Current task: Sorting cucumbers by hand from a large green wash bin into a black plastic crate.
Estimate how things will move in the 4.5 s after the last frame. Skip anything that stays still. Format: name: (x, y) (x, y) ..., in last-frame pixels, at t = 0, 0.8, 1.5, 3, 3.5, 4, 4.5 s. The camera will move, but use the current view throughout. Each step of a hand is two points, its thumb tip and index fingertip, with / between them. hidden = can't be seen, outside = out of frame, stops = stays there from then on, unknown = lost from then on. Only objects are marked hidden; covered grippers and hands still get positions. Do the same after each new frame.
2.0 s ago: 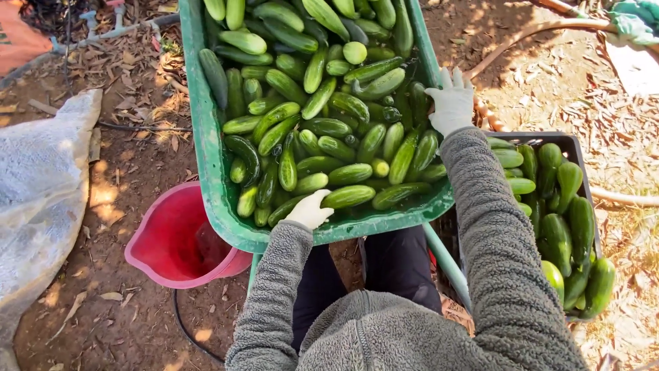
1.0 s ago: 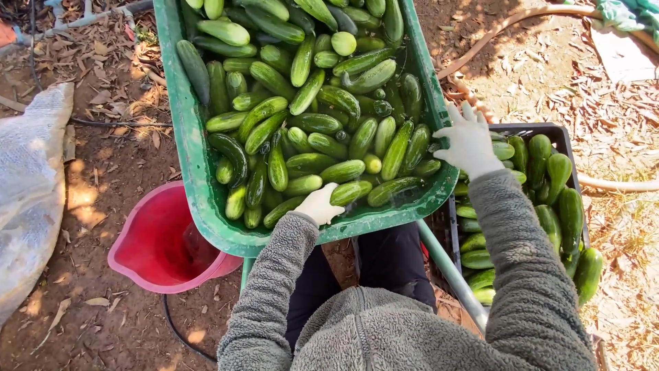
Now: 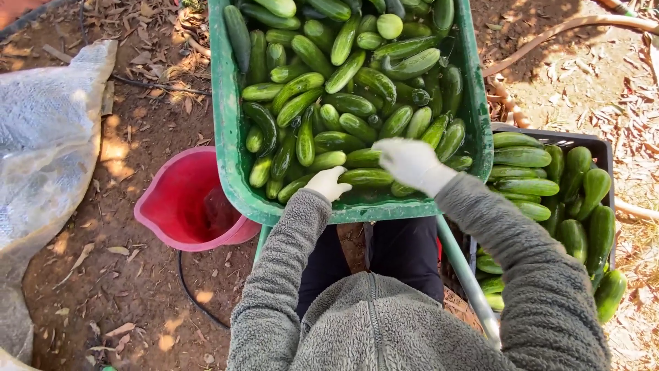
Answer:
green cucumber: (366, 177) (338, 183) (346, 180) (513, 231) stops
slender green cucumber: (408, 188) (408, 188) (408, 188) (359, 191) (352, 192) (339, 184) (355, 181)
left hand: (351, 185)/(347, 172) (331, 191)/(331, 180) (329, 189)/(335, 172) (334, 184)/(341, 176) (318, 184)/(326, 179) (334, 193)/(333, 172) (353, 194)/(346, 171)
right hand: (384, 161)/(372, 152) (340, 198)/(346, 172) (356, 195)/(358, 172) (514, 245)/(525, 220) (379, 194)/(371, 182) (341, 191)/(347, 175) (344, 196)/(357, 168)

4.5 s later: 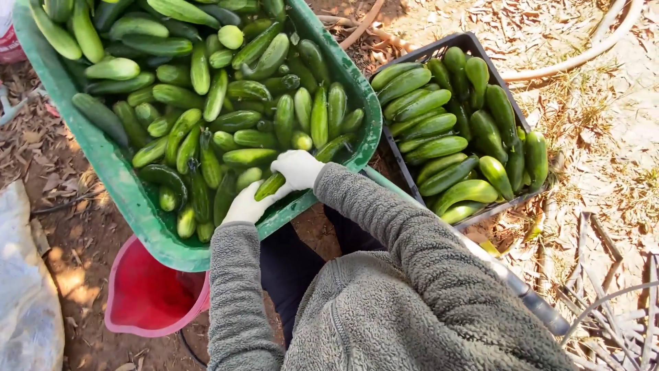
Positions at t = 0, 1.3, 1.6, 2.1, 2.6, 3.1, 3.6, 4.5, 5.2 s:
slender green cucumber: (272, 184) (417, 130) (426, 129) (450, 129) (494, 128) (435, 114) (414, 118) (421, 114) (421, 114)
long light-green cucumber: hidden (267, 153) (298, 112) (419, 103) (428, 127) (418, 131) stops
plump green cucumber: (270, 168) (270, 168) (270, 168) (270, 168) (270, 168) (270, 168) (270, 168) (222, 195) (250, 179)
left hand: (282, 196)/(267, 179) (270, 176)/(262, 168) (296, 145)/(286, 128) (400, 133)/(398, 100) (402, 144)/(415, 123) (395, 157)/(402, 129) (402, 163)/(404, 140) (233, 211)/(214, 204) (252, 193)/(237, 169)
right hand: (274, 202)/(274, 171) (419, 118)/(424, 111) (440, 130)/(438, 111) (474, 138)/(471, 115) (508, 142)/(519, 118) (451, 122)/(448, 99) (429, 125)/(418, 98) (246, 188)/(244, 183) (235, 174)/(238, 167)

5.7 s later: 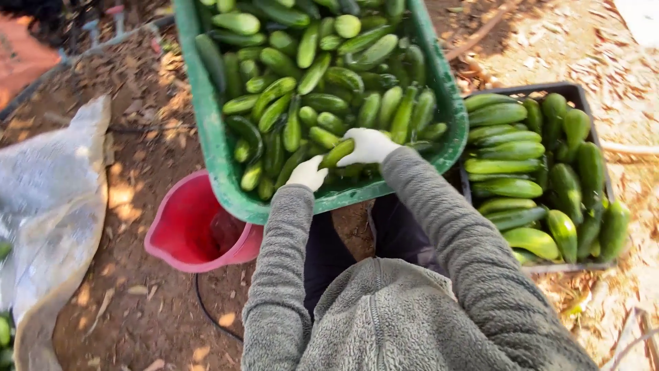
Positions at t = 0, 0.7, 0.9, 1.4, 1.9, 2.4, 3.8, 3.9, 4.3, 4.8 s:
plump green cucumber: (337, 154) (344, 155) (347, 146) (379, 113) (562, 101) (538, 102) (526, 110) stops
left hand: (328, 169)/(323, 158) (333, 172)/(331, 154) (340, 163)/(341, 153) (358, 157)/(357, 152) (343, 173)/(338, 157) (345, 172)/(339, 155) (318, 174)/(313, 148) (320, 175)/(317, 149) (315, 174)/(308, 156) (318, 174)/(311, 156)
right hand: (333, 165)/(342, 139) (348, 131)/(354, 138) (340, 141)/(351, 121) (365, 129)/(371, 123) (552, 117)/(569, 98) (536, 116)/(546, 98) (317, 164)/(313, 141) (320, 163)/(319, 146) (325, 156)/(331, 153) (332, 160)/(332, 156)

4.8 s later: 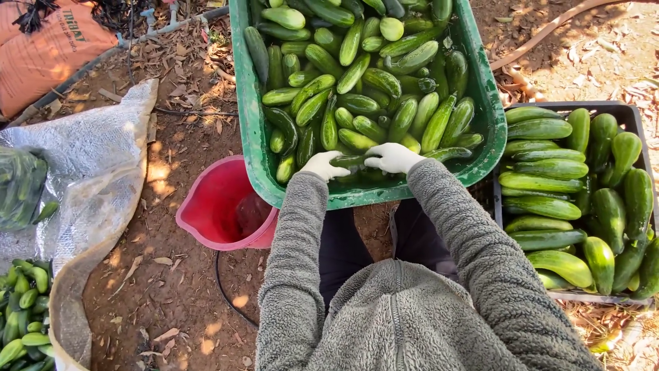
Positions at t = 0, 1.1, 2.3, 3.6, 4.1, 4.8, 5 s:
dark green cucumber: (350, 162) (598, 128) (610, 141) stops
striped green cucumber: hidden (390, 167) (382, 161) (364, 147) (345, 155) (354, 158) (362, 156)
left hand: (350, 173)/(345, 155) (373, 178)/(375, 166) (357, 163)/(365, 160) (344, 154)/(348, 144) (321, 157)/(327, 150) (350, 158)/(350, 143) (372, 160)/(369, 145)
right hand: (365, 161)/(365, 157) (603, 149)/(606, 142) (520, 132)/(518, 126) (395, 164)/(389, 166) (403, 165)/(398, 163) (401, 166)/(394, 152) (403, 137)/(392, 126)

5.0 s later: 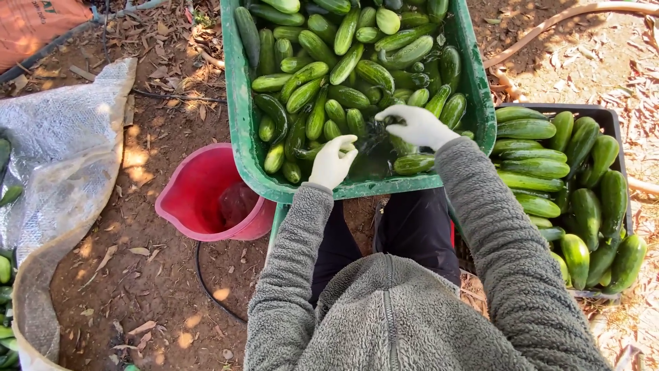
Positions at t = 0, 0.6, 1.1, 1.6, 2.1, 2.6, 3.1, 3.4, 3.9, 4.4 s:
striped green cucumber: (348, 148) (377, 154) (377, 159) (376, 158) (375, 156) (376, 156) (373, 153) (373, 149) (469, 128) (606, 180)
left hand: (358, 153)/(356, 138) (375, 171)/(373, 147) (370, 174)/(370, 151) (369, 169)/(373, 146) (367, 169)/(372, 147) (368, 164)/(366, 145) (355, 148)/(360, 141) (360, 153)/(356, 137) (352, 166)/(347, 151) (346, 172)/(345, 163)
right hand: (390, 130)/(379, 120) (397, 137)/(398, 127) (387, 138)/(394, 143) (385, 146)/(393, 145) (389, 150)/(388, 141) (386, 143)/(391, 143) (388, 159)/(392, 145) (387, 148)/(393, 144) (485, 137)/(482, 144) (615, 184)/(623, 193)

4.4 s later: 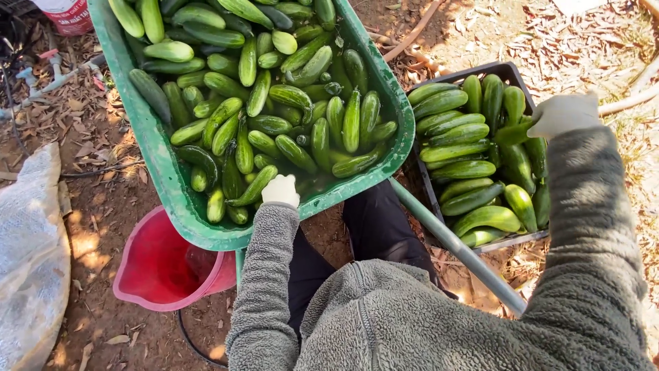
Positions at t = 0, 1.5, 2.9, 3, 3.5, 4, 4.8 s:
striped green cucumber: (517, 132) (490, 115) stops
dark green cucumber: hidden (306, 183) (307, 179) (307, 177) (301, 172) (337, 142) (511, 139)
left hand: (295, 196)/(291, 187) (311, 194)/(304, 180) (300, 193)/(300, 170) (301, 195)/(299, 171) (310, 185)/(299, 168) (329, 178)/(324, 148) (257, 210)/(245, 189)
right hand: (526, 132)/(536, 138) (316, 190)/(317, 176) (321, 178)/(312, 167) (321, 178)/(313, 166) (309, 159)/(312, 154) (330, 154)/(341, 143) (497, 150)/(520, 153)

